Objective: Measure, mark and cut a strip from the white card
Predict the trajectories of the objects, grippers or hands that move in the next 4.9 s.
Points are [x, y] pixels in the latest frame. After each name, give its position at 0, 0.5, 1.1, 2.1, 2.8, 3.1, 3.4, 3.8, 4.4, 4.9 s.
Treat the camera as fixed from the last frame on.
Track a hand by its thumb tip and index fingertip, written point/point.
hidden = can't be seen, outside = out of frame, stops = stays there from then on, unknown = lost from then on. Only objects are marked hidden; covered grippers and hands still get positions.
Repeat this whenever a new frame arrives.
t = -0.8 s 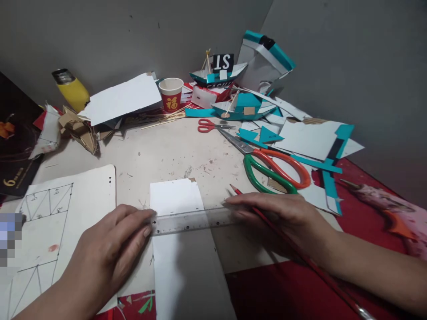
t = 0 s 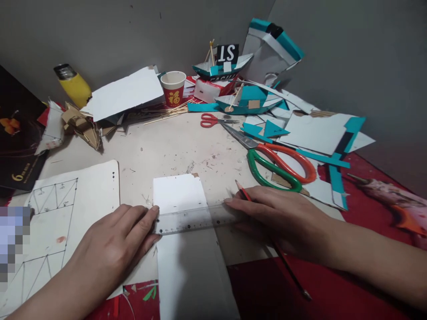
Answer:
clear plastic ruler: [191, 218] [194, 223] [192, 216] [192, 213] [190, 211] [192, 209] [192, 213] [192, 214] [192, 216] [191, 217]
red pencil: [271, 236] [294, 232] [269, 237] [273, 230] [280, 232] [284, 229] [284, 230] [284, 233] [283, 236] [286, 239]
left hand: [152, 234]/[158, 211] [140, 246]/[151, 223] [152, 236]/[158, 213] [178, 277]/[175, 222] [177, 273]/[180, 231] [178, 276]/[181, 228] [178, 279]/[174, 222] [180, 281]/[175, 221] [182, 287]/[175, 227] [173, 277]/[174, 229]
right hand: [243, 219]/[227, 206] [255, 205]/[261, 219] [239, 211]/[245, 223] [240, 208]/[238, 212] [248, 212]/[252, 217] [254, 211]/[235, 209] unknown

